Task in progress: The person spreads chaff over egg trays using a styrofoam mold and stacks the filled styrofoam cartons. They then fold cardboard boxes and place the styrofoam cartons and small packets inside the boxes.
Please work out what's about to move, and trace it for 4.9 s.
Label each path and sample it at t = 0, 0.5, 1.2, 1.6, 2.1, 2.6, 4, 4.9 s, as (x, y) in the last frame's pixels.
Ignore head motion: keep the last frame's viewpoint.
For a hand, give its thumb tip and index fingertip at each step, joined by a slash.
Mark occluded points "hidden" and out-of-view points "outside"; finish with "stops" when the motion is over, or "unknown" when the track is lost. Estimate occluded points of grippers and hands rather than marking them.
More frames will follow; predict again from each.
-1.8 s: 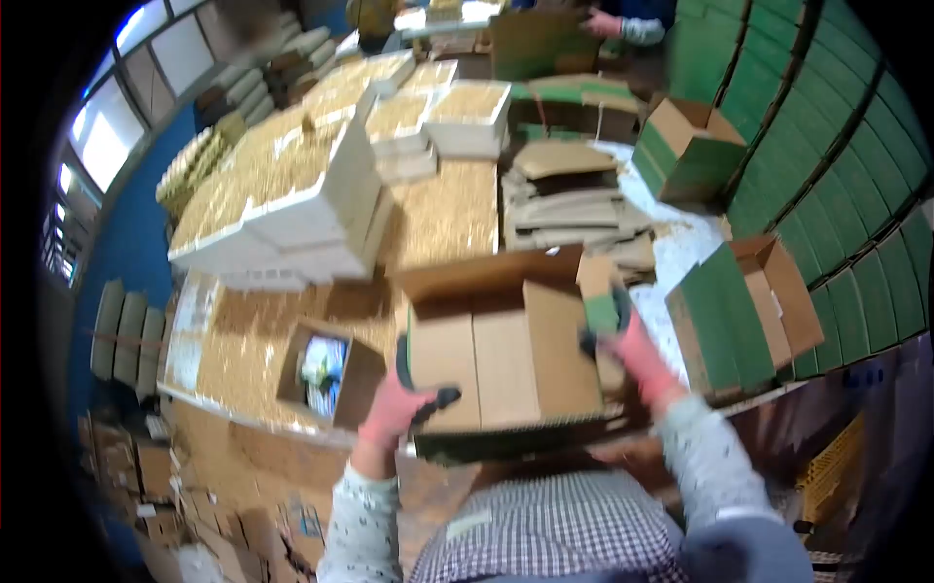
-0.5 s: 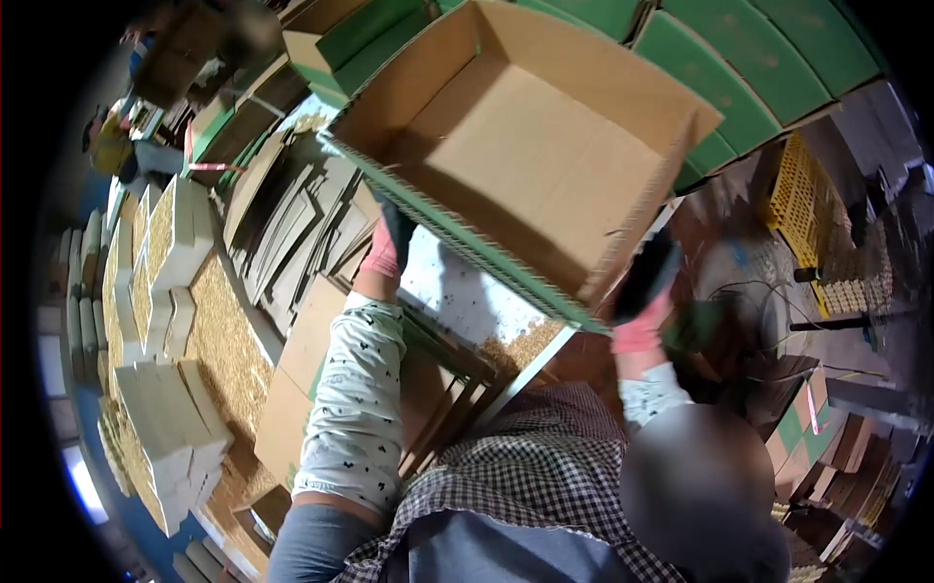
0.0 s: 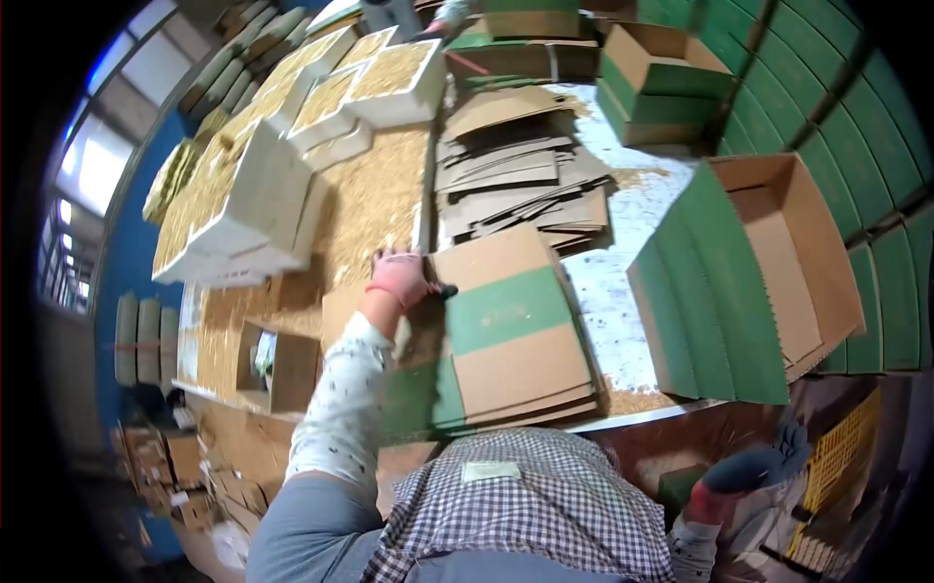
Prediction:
green cardboard box: (474, 332) (313, 386) (337, 356) (306, 386) (319, 376) (310, 397) (317, 362) (252, 355)
chaff-filled styrofoam carton: (382, 233) (382, 233) (382, 233) (382, 233) (382, 233) (373, 256) (335, 365) (335, 365)
left hand: (458, 284)/(441, 255) (346, 412)/(323, 378) (349, 282)/(348, 258) (213, 335)/(222, 305) (261, 409)/(248, 354) (253, 427)/(250, 387) (271, 363)/(258, 357) (237, 362)/(208, 310)
right hand: (779, 446)/(788, 425) (363, 321)/(377, 228) (394, 308)/(359, 281) (438, 280)/(446, 252) (404, 234)/(420, 228) (380, 258)/(395, 250) (339, 305)/(318, 280) (334, 293)/(327, 290)

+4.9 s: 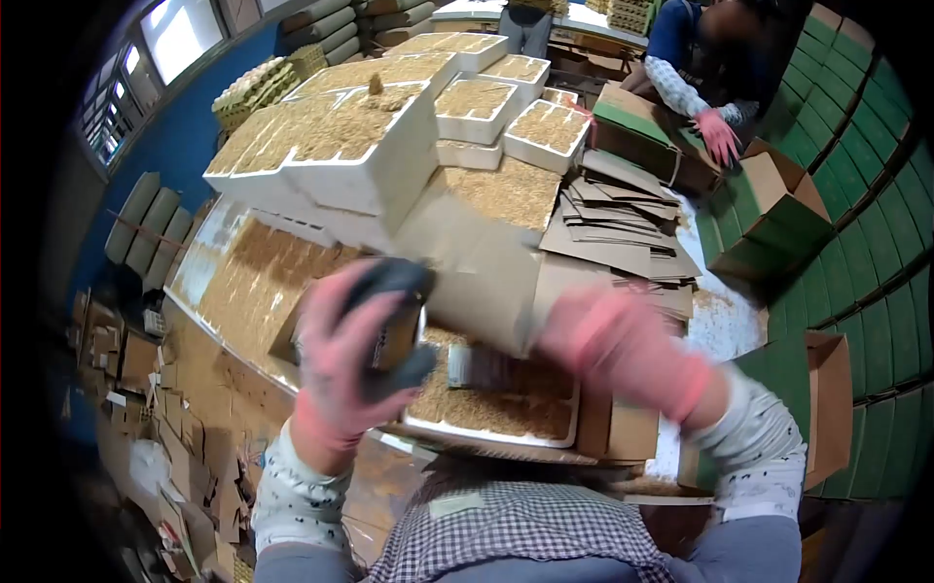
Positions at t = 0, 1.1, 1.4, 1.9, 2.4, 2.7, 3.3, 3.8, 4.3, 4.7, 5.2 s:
green cardboard box: (489, 372) (782, 479) (878, 434) (845, 397) stops
green cardboard box: hidden (539, 368) (539, 368) (539, 368) (539, 368) (539, 368) (539, 368) (614, 351) (573, 388) (586, 384) (573, 337)
cardboard liner sheet: (474, 270) (769, 429) (871, 383) hidden hidden hidden hidden hidden hidden hidden hidden
left hand: (443, 368)/(422, 286) (689, 391)/(706, 368) (781, 362)/(784, 329) (741, 336)/(746, 278) (414, 94)/(397, 55) (405, 102)/(393, 82) (531, 301)/(536, 246) (624, 328)/(637, 274) (521, 359)/(505, 288) (599, 316)/(574, 300) (450, 316)/(450, 276)
right hand: (580, 335)/(574, 329) (802, 558)/(815, 528) (816, 507)/(836, 497) (844, 463)/(857, 455) (843, 462)/(856, 450) (808, 417)/(827, 401) (680, 433)/(677, 427) (700, 387)/(746, 335) (617, 290)/(630, 230) (664, 379)/(668, 331) (689, 371)/(690, 343)

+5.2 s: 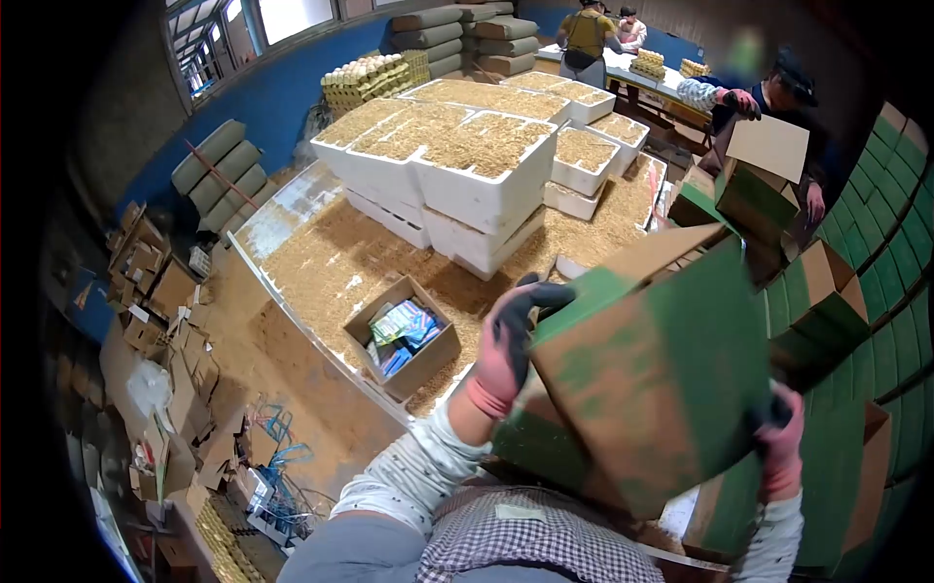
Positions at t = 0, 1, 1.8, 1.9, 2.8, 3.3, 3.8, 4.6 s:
green cardboard box: (649, 372) (622, 417) (622, 417) (622, 417) (629, 416) (609, 426) (707, 482) (883, 485)
chaff-filled styrofoam carton: (485, 160) (665, 334) (610, 420) (610, 420) (610, 420) hidden hidden hidden
small colorful packet: hidden hidden (402, 326) (401, 326) (622, 400) hidden hidden hidden
cardboard liner sheet: hidden hidden hidden hidden hidden (598, 426) (687, 473) (891, 467)
left hand: (558, 329)/(563, 296) (571, 343)/(580, 310) (389, 344)/(382, 323) (387, 343)/(381, 327) (568, 440)/(586, 401) (505, 428)/(520, 346) (622, 426)/(629, 407) (798, 426)/(821, 396)
right hand: (731, 422)/(736, 400) (743, 397)/(754, 355) (647, 453)/(656, 435) (666, 402)/(674, 389) (710, 393)/(707, 368) (679, 442)/(682, 430) (721, 533)/(780, 497) unknown

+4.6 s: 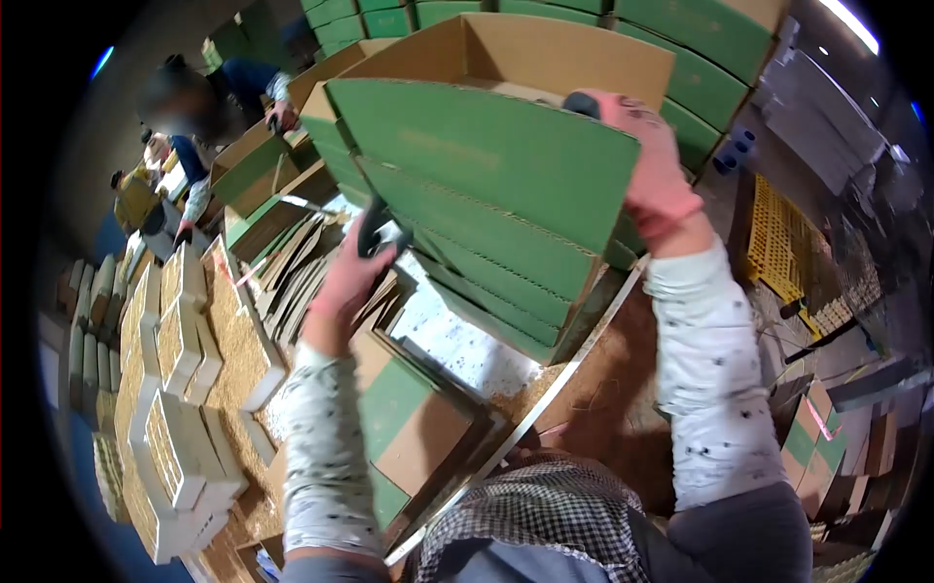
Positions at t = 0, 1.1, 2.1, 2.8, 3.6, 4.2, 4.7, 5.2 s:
green cardboard box: (409, 423) (269, 497) (298, 462) (283, 471) stops
chaff-filled styrofoam carton: (175, 449) (175, 449) (175, 449) (232, 404) (267, 416) (254, 426) (276, 461) (224, 553)
small colorful packet: hidden hidden hidden hidden (281, 559) (248, 476) (233, 510) (295, 510)
left hand: (387, 260)/(369, 213) (234, 503)/(205, 483) (225, 502)/(218, 498) (234, 522)/(231, 518) (291, 574)/(283, 573) (254, 517)/(232, 513) (241, 560)/(228, 563) (260, 573)/(205, 564)
right hand: (576, 121)/(585, 96) (306, 477)/(246, 460) (355, 472)/(335, 452) (253, 388)/(246, 365) (310, 363)/(309, 366) (277, 371)/(262, 346) (300, 424)/(281, 391) (241, 520)/(237, 519)

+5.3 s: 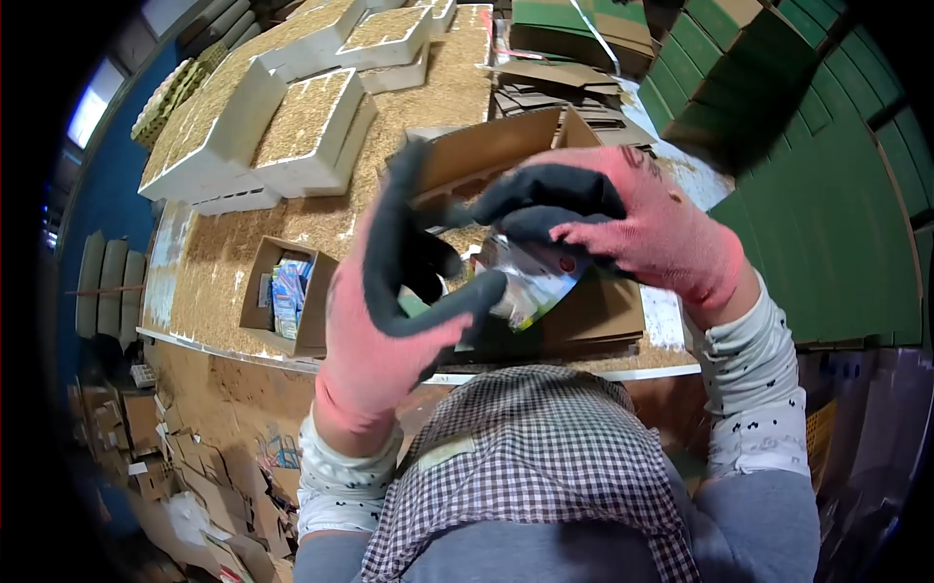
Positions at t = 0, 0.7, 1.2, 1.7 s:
green cardboard box: (504, 204) (510, 214) (521, 250) (507, 262)
chaff-filled styrofoam carton: (467, 240) (467, 240) (531, 235) (509, 247)
small colorful packet: (528, 277) (503, 247) (518, 273) (518, 273)
cardboard liner sheet: hidden hidden (599, 138) (571, 135)
left hand: (490, 281)/(423, 159) (474, 265)/(399, 181) (405, 296)/(396, 230) (399, 299)/(380, 245)
right hand: (541, 232)/(505, 209) (590, 282)/(586, 259) (618, 160)/(617, 149) (577, 130)/(583, 103)

